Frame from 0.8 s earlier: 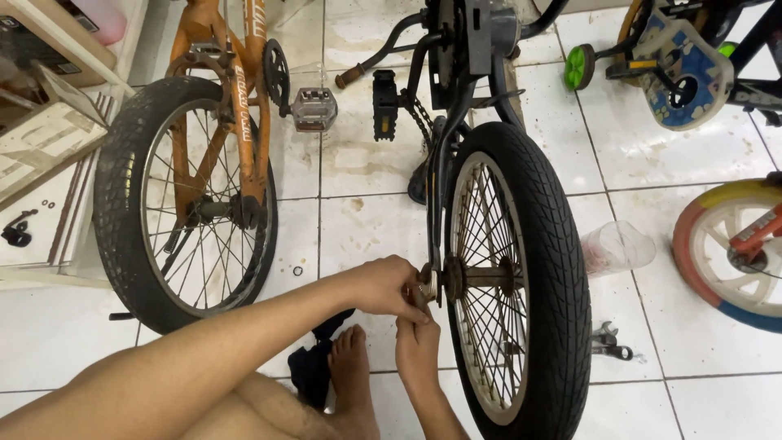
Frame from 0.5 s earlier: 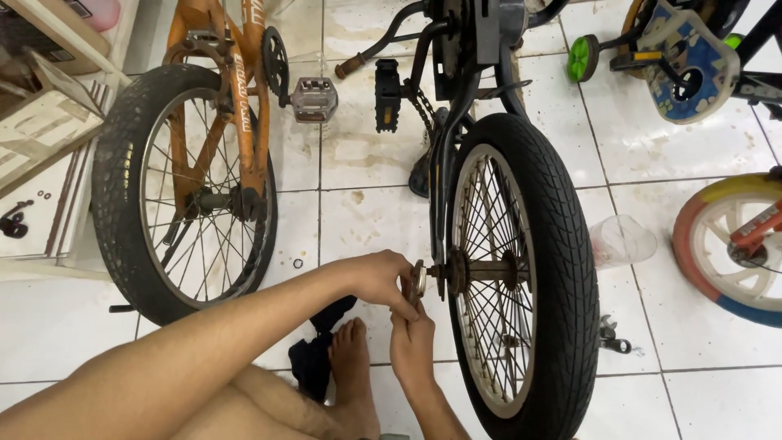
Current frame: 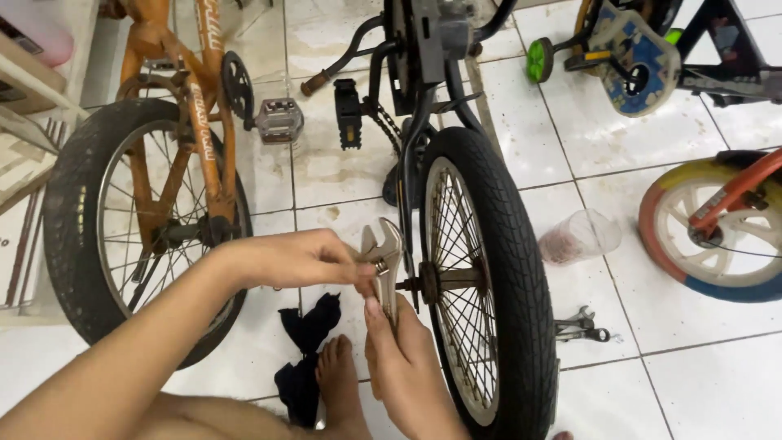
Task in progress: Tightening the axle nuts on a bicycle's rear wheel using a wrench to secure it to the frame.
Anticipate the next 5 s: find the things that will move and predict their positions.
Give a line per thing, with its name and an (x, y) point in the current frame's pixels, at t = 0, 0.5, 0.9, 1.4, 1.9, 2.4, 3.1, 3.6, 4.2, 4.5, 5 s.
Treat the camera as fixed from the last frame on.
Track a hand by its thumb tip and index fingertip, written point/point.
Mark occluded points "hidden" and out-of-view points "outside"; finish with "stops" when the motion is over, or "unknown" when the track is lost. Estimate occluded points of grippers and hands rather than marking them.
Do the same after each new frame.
silver adjustable wrench: (385, 274) (560, 305) (574, 291) (545, 299) (533, 303) (524, 296) (517, 290) stops
left hand: (369, 275)/(358, 304) (394, 261)/(388, 256) (397, 304)/(382, 277) (396, 291)/(380, 302) (394, 301)/(364, 309) (403, 299)/(376, 308) (405, 300)/(379, 309) (406, 298)/(389, 313) (410, 301)/(392, 314) (409, 300)/(395, 312) (405, 302)/(397, 309)
right hand: (375, 308)/(364, 303) (572, 343)/(525, 351) (563, 291)/(568, 355) (544, 303)/(548, 359) (533, 304)/(552, 358) (521, 306)/(533, 356) (519, 309)/(522, 331) (511, 307)/(519, 344) (515, 303)/(524, 345) (513, 303)/(525, 348) (519, 303)/(524, 307)

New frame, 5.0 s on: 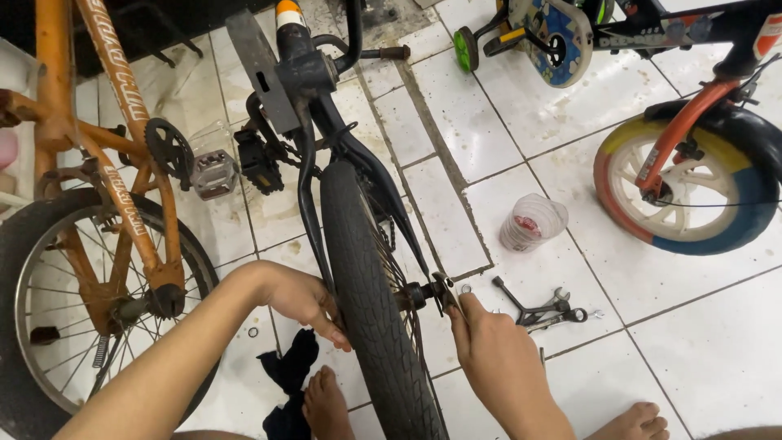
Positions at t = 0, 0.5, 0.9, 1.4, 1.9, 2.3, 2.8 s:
right hand: (454, 314)/(465, 314) (455, 319)/(463, 315) (450, 315)/(461, 303) (453, 313)/(467, 314) (458, 330)/(456, 327) (456, 342)/(454, 310) (443, 321)/(440, 292)

